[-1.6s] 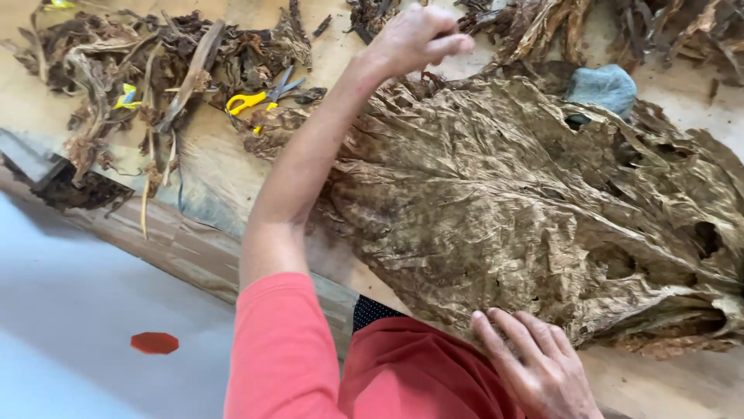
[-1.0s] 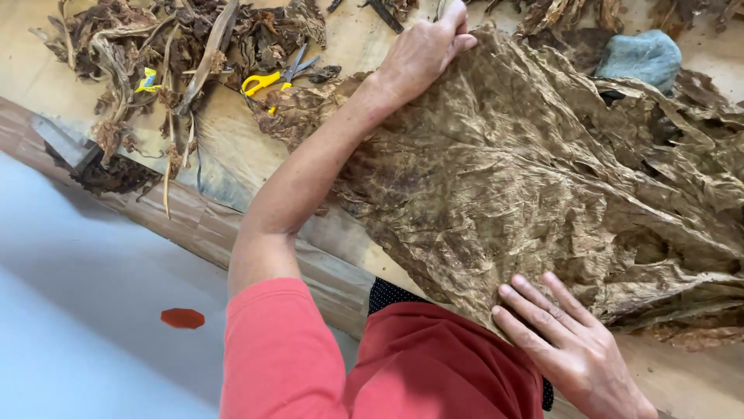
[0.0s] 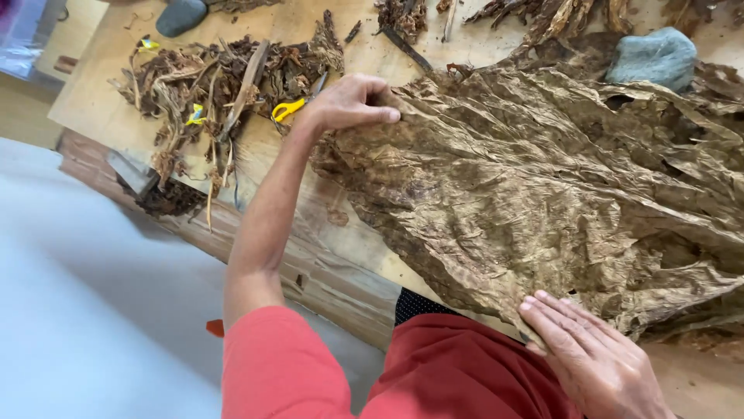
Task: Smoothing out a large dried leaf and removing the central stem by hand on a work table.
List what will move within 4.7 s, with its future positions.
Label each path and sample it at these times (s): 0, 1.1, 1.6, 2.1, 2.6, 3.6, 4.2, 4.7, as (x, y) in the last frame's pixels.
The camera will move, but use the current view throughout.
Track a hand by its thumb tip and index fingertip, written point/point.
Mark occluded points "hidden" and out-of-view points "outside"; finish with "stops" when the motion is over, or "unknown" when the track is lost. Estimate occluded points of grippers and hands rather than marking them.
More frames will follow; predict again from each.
large dried brown leaf: (541, 186) (563, 197) (572, 204) (562, 199) (563, 204) (591, 198) (601, 203) (611, 189)
left hand: (399, 117)/(384, 114) (359, 111)/(357, 105) (349, 131)/(338, 129) (348, 110)/(331, 103) (630, 103)/(580, 82) (636, 118)/(632, 98) (668, 65)/(657, 58) (714, 20)/outside
right hand: (532, 349)/(524, 308) (544, 374)/(524, 329) (534, 387)/(510, 341) (530, 356)/(498, 325) (593, 360)/(571, 332) (611, 385)/(576, 350) (619, 408)/(589, 374) (603, 397)/(578, 364)

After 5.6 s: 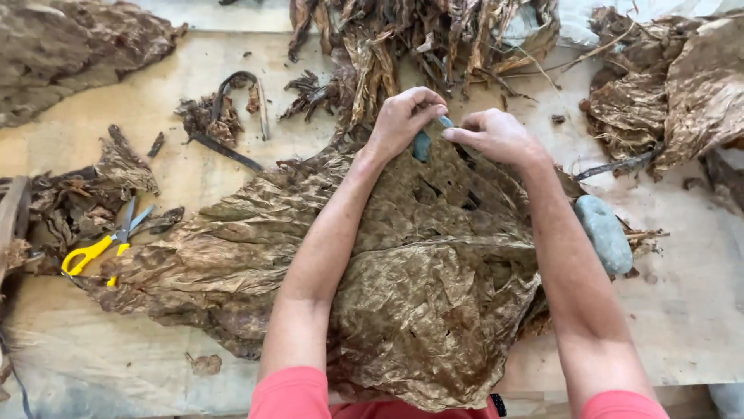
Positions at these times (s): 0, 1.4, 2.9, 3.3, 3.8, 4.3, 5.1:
large dried brown leaf: (389, 247) (363, 255) (372, 252) (383, 254) (387, 252) (409, 290) (417, 264)
lumpy blue-green stone: (428, 137) (428, 137) (428, 137) (482, 127) (453, 162) stops
left hand: (448, 108)/(447, 101) (436, 134)/(443, 118) (444, 125)/(444, 111) (444, 137)/(433, 118) (435, 114)/(424, 110) unknown
right hand: (446, 139)/(459, 142) (459, 127)/(465, 114) (447, 115)/(455, 113) (485, 124)/(489, 118) (466, 178)/(484, 145) (515, 341)/(493, 330) (492, 361)/(484, 346)

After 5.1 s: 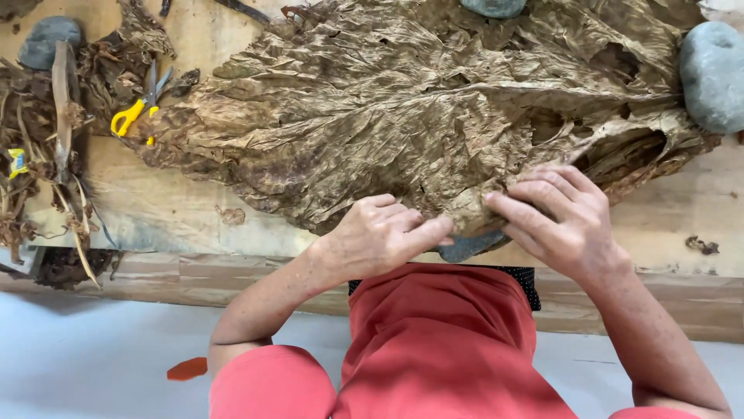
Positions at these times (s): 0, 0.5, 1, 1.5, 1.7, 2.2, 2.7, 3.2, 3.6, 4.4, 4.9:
large dried brown leaf: (424, 111) (441, 111) (442, 105) (415, 112) (416, 108) (417, 109) (422, 113) stops
dark gray triangular stone: (471, 246) (471, 246) hidden hidden hidden hidden hidden hidden (472, 261) (498, 225) (479, 209)
left hand: (454, 244)/(446, 224) (423, 193)/(449, 130) (424, 198)/(449, 133) (383, 225)/(415, 213) (373, 228)/(413, 227) (378, 246)/(415, 245) (385, 306)/(410, 253) (387, 297)/(417, 246) (387, 293)/(417, 244) (383, 298)/(414, 254) (345, 240)/(335, 167)
right hand: (497, 214)/(489, 197) (510, 255)/(495, 248) (536, 281)/(527, 269) (529, 271)/(537, 256) (522, 265)/(511, 241) (525, 282)/(500, 267) (507, 329)/(516, 296) (485, 270)/(490, 274) (446, 259)/(500, 237) (457, 261)/(531, 221) (444, 113)/(440, 89)

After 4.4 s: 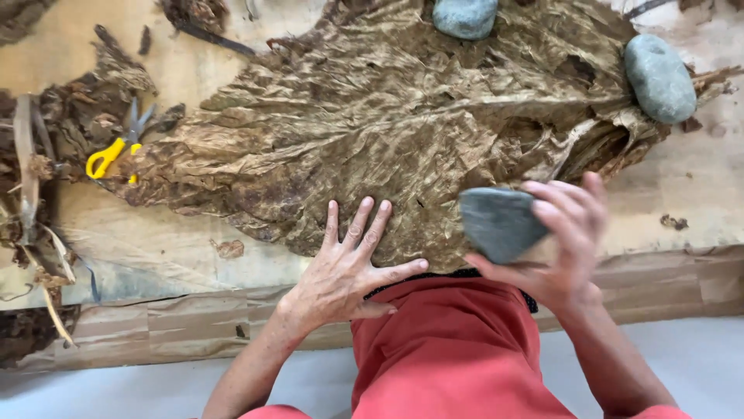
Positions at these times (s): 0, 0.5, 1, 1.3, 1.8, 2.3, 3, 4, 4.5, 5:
large dried brown leaf: (407, 122) (407, 122) (400, 133) (404, 124) (407, 127) (405, 129) (388, 125) (369, 129) (382, 127) (356, 137)
dark gray triangular stone: (502, 222) (480, 212) stops
left hand: (398, 311)/(428, 261) (360, 254)/(348, 182) (310, 213)/(296, 149) (272, 192)/(238, 135) (305, 61)/(287, 66) (298, 72)/(268, 79) (268, 90)/(243, 93) (197, 130)/(187, 148) (193, 150)/(162, 155) (106, 138)/(89, 158)
right hand: (472, 261)/(542, 211) (443, 123)/(439, 101) (351, 46)/(352, 26) (346, 14)/outside outside (348, 23)/(366, 3) outside outside outside outside

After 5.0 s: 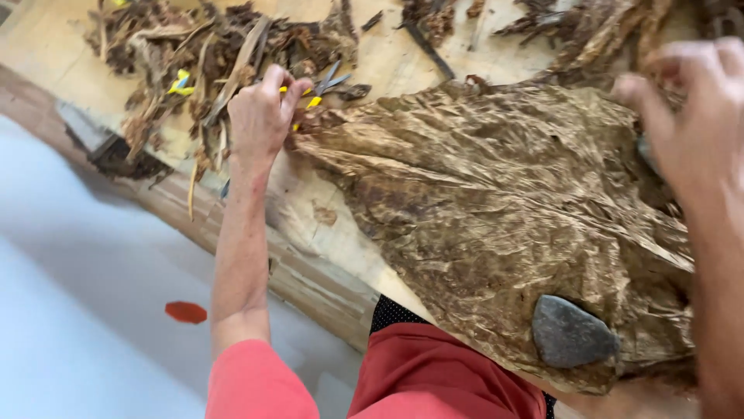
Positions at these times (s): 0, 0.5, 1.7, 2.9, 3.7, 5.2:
large dried brown leaf: (517, 204) (517, 204) (563, 221) (578, 227) (566, 219) (575, 221)
lumpy blue-green stone: (646, 151) (646, 151) (646, 151) (679, 152) (712, 130) (655, 166)
left hand: (315, 86)/(291, 92) (443, 173)/(469, 141) (655, 141)/(670, 104) (688, 112)/(691, 105) (691, 110)/(689, 102) (686, 218)/(727, 158)
right hand: (604, 91)/(638, 75) (444, 344)/(421, 292) (731, 143)/(732, 143) (733, 149)/outside (686, 169)/outside (743, 151)/outside

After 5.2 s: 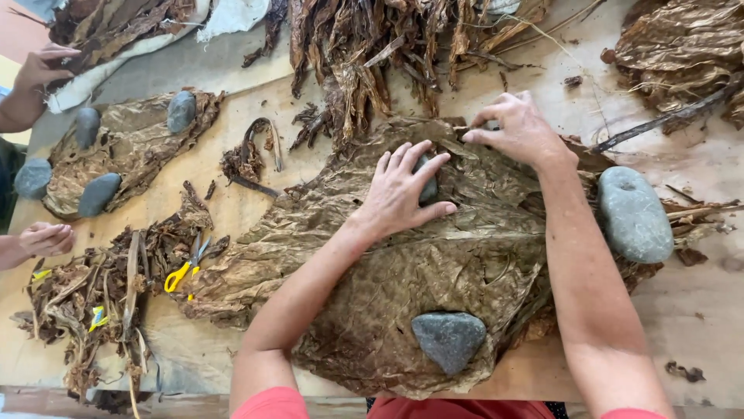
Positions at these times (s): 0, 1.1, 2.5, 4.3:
large dried brown leaf: (413, 244) (395, 260) (407, 253) (378, 256)
lumpy blue-green stone: (425, 178) hidden hidden (400, 176)
left hand: (456, 206)/(447, 154) (461, 189)/(453, 142) (465, 191)/(454, 139) (505, 219)/(510, 158)
right hand: (465, 137)/(475, 128) (481, 138)/(492, 138) (548, 98)/(562, 87) (525, 228)/(521, 176)

